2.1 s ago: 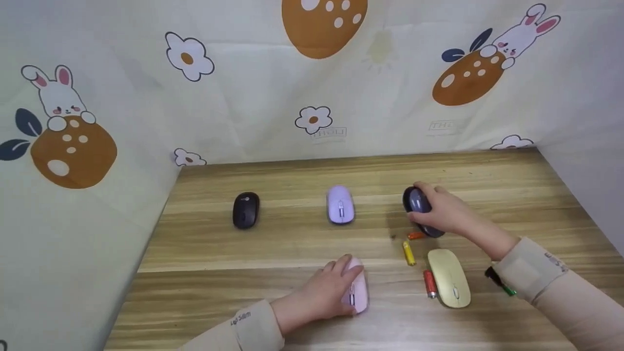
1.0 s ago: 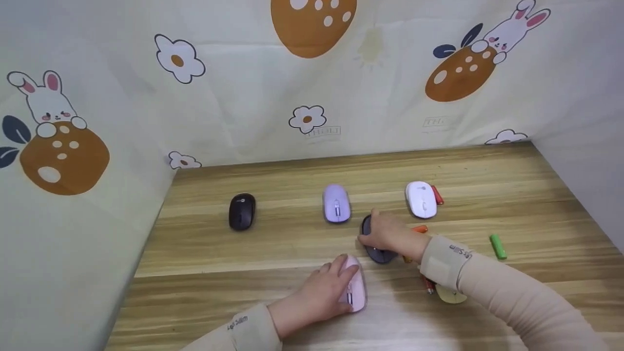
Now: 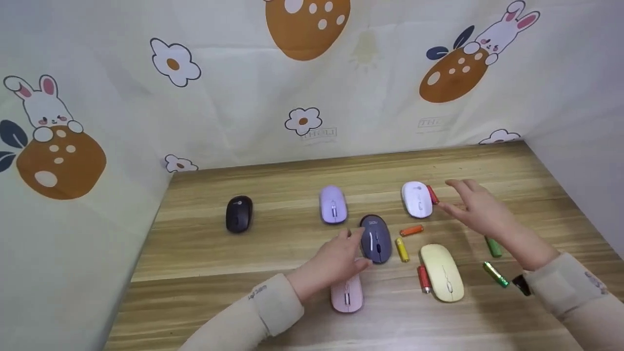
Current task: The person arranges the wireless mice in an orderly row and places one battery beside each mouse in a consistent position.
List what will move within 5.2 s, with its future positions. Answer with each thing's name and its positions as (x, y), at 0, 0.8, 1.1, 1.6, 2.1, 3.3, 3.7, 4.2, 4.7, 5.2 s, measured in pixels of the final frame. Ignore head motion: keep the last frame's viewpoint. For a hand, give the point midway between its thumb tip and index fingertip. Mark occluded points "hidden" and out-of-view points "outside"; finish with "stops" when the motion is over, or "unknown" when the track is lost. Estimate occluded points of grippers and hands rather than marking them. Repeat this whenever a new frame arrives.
dark grey wireless mouse: (375, 239) (377, 239) (377, 240) (378, 239) (375, 239) (374, 238) (373, 238) (374, 235) (303, 240) (235, 277)
left hand: (362, 247) (380, 232) (384, 233) (384, 236) (384, 239) (381, 237) (381, 238) (382, 231) (313, 226) (247, 263)
right hand: (438, 196) (471, 228) (487, 234) (496, 243) (487, 243) stops

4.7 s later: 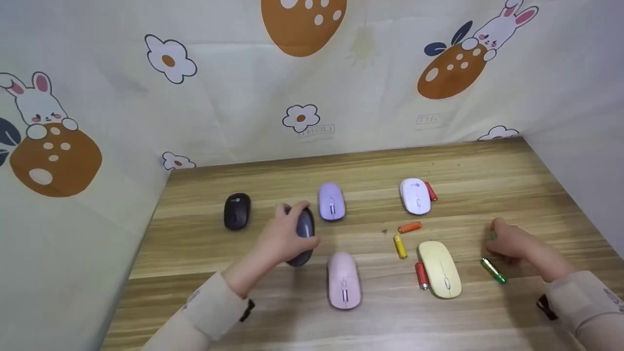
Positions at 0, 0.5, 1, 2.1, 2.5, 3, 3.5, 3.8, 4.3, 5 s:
dark grey wireless mouse: (300, 237) (233, 274) (233, 284) stops
left hand: (310, 223) (245, 260) (243, 273) (242, 274) (242, 274) (242, 273) (244, 267) (254, 258) (321, 266) (352, 283)

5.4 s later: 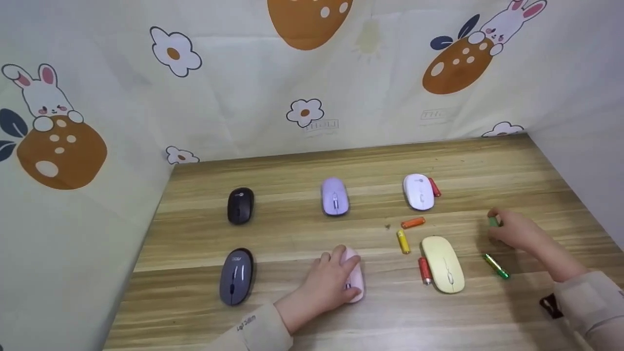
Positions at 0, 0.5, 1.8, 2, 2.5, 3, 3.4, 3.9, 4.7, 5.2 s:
light green battery: (494, 224) (430, 199) hidden hidden hidden (357, 196) stops
right hand: (484, 226) (425, 203) (349, 192) (349, 194) (350, 195) (356, 178) (418, 160) (459, 199) (447, 182) (432, 182)

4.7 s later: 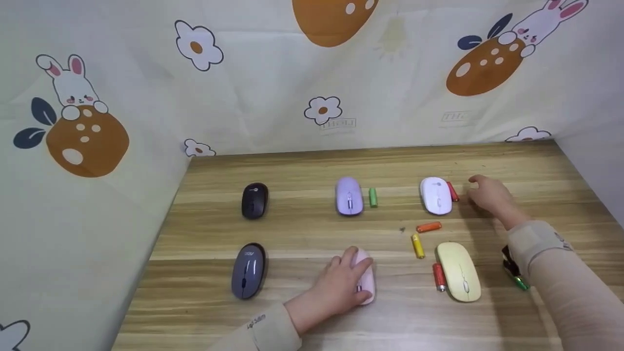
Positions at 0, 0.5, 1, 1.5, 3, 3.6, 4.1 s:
right hand: (466, 187) (450, 186) (448, 190) (451, 195) (470, 181) (501, 246) (506, 274)

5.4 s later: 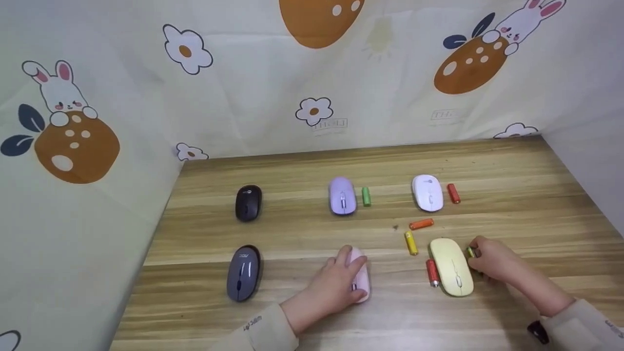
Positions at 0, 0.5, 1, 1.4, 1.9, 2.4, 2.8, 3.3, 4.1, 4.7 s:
right hand: (469, 259) (468, 260) (466, 259) (471, 243) (426, 225) (404, 243) (406, 245) (400, 249) (370, 273) (370, 272)

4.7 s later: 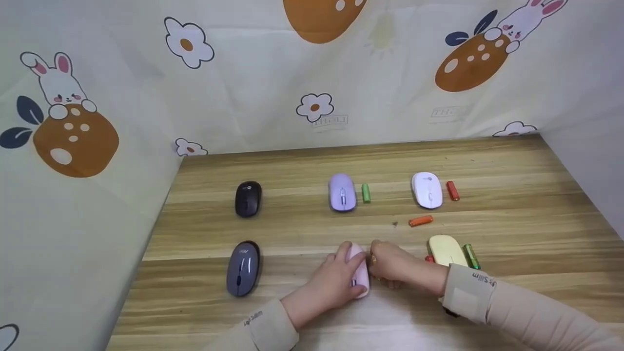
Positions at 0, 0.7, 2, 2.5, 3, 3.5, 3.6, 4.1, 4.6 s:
orange battery: (420, 220) (420, 220) (418, 222) (418, 222) (381, 226) (357, 230) stops
right hand: (370, 268) (367, 264) (417, 225) (415, 226) (377, 230) (355, 235) (353, 235) (361, 220) (410, 218)

